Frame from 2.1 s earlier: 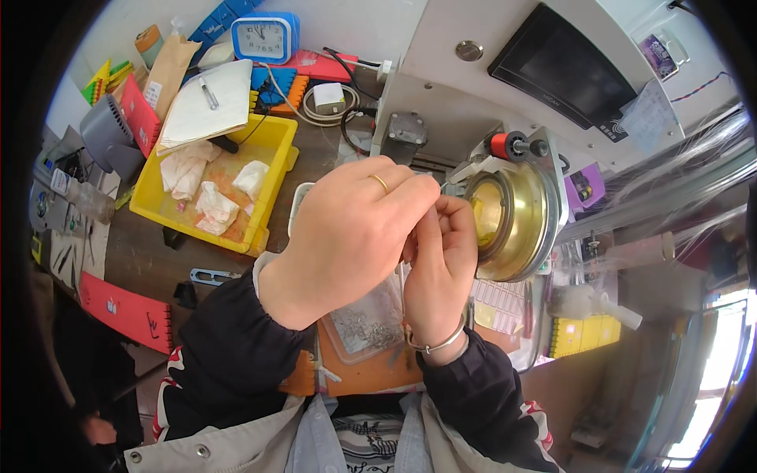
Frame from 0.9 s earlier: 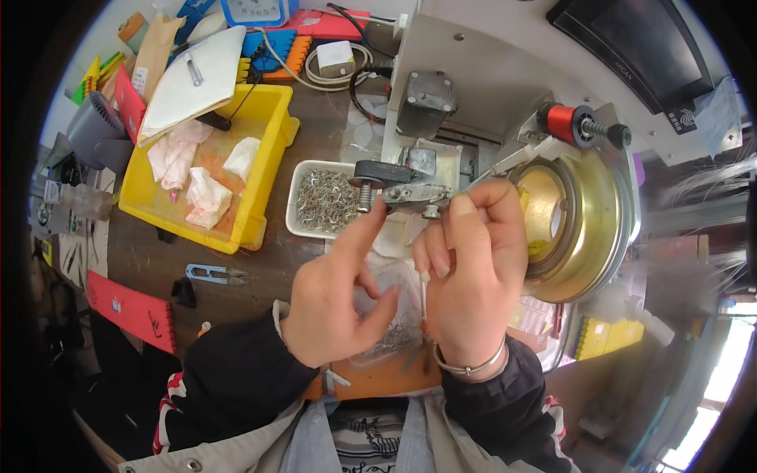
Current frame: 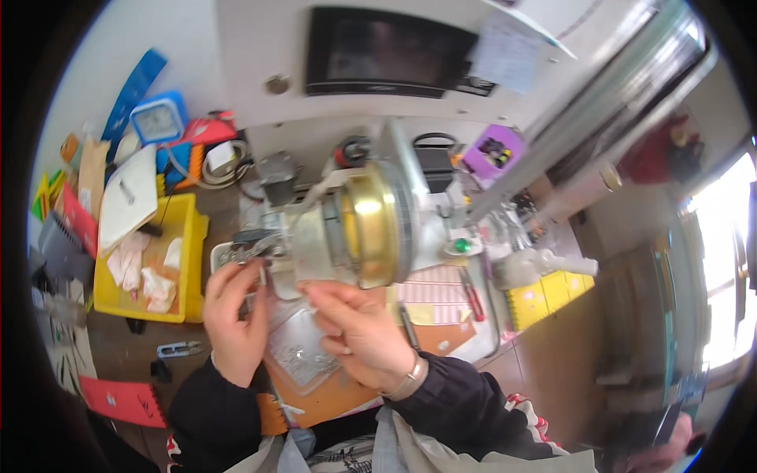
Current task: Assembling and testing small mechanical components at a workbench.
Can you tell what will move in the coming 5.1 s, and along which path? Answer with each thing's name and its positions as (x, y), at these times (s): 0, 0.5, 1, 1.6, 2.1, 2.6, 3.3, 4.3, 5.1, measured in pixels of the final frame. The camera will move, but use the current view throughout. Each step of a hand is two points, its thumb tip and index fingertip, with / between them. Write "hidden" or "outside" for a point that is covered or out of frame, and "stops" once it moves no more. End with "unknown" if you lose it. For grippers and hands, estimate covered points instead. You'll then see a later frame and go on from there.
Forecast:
thin clear fishing line: (284, 277) (323, 277) (501, 276) (488, 345) (502, 335) (420, 339) (420, 325) hidden (348, 237)
left hand: (255, 291)/(254, 263) (288, 281)/(306, 261) (340, 371)/(368, 363) (460, 391)/(460, 349) (454, 378)/(462, 361) (414, 352)/(421, 342) (397, 337)/(404, 331) (346, 231)/(345, 214) (267, 252)/(260, 247)
right hand: (314, 290)/(300, 286) (354, 325)/(332, 296) (573, 224)/(579, 211) (501, 336)/(499, 318) (535, 315)/(535, 295) (423, 363)/(431, 341) (438, 331)/(454, 301) (381, 221)/(376, 219) (441, 228)/(439, 219)

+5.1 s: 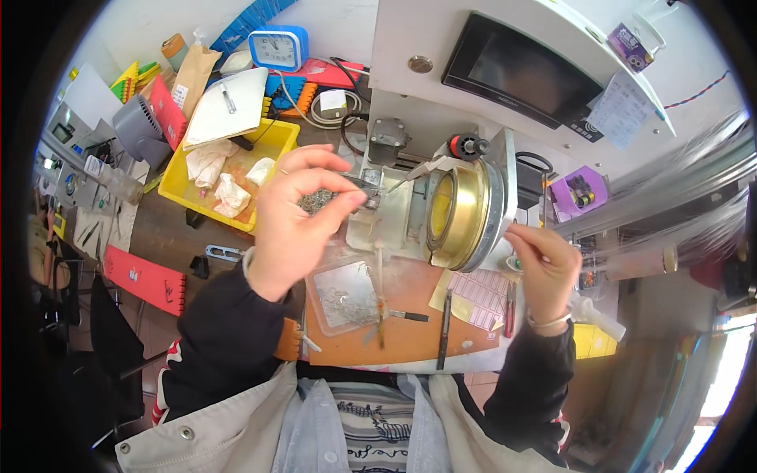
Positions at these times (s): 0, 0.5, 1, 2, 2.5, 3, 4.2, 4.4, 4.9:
thin clear fishing line: (432, 213) (432, 204) (422, 212) (553, 245) (552, 245) (540, 246) hidden hidden hidden
left hand: (355, 199)/(351, 192) (331, 178)/(328, 180) (329, 197)/(330, 193) (333, 214)/(358, 176) unknown
right hand: (512, 237)/(514, 229) (535, 244)/(540, 235) (521, 255)/(524, 248) (578, 253)/(580, 252) (577, 252)/(578, 251) (553, 252)/(555, 249) (488, 337)/(512, 311) (377, 312)/(390, 261) (392, 213)/(388, 206)

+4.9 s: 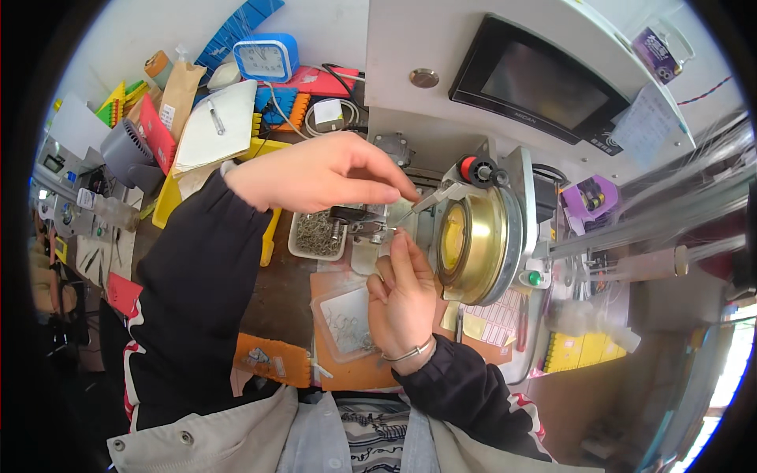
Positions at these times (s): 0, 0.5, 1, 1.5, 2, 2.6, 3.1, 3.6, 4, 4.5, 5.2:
thin applicator stick with white swab tip: (390, 316) (390, 316) (390, 316) (390, 316) (390, 316) (390, 316) (417, 312) (414, 316) (442, 315) (441, 313) (377, 355)
left hand: (388, 203)/(406, 198) (358, 233)/(355, 229) (376, 208)/(383, 190) (366, 276)/(378, 276) (382, 281)/(398, 279) (377, 268)/(386, 271) (378, 267)/(387, 270) (378, 267)/(387, 268) (377, 268)/(387, 270) (380, 271)/(387, 273) (371, 268)/(382, 269)
right hand: (398, 237)/(394, 229) (409, 244)/(388, 243) (401, 228)/(394, 230) (403, 254)/(386, 256) (400, 319)/(393, 323) (404, 344)/(388, 322) (414, 313)/(412, 291) (421, 330)/(415, 310) (446, 343)/(444, 321) (445, 334)/(437, 312) (428, 344)/(407, 318)

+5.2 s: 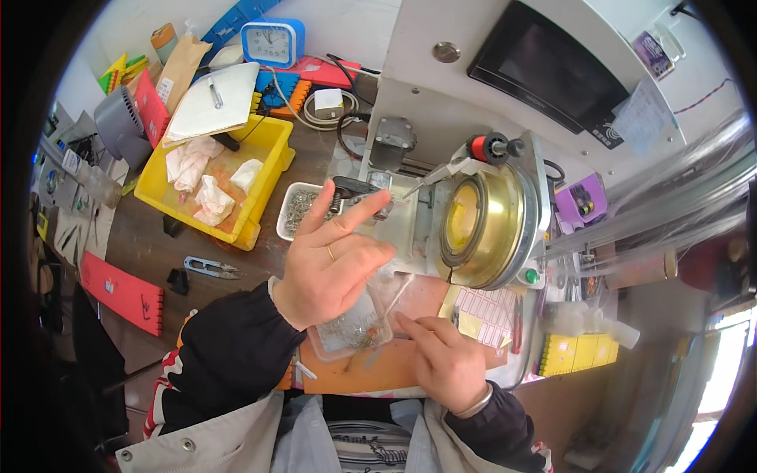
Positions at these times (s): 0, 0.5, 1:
right hand: (422, 344)/(402, 313) (403, 296)/(414, 237) (400, 278)/(411, 220)

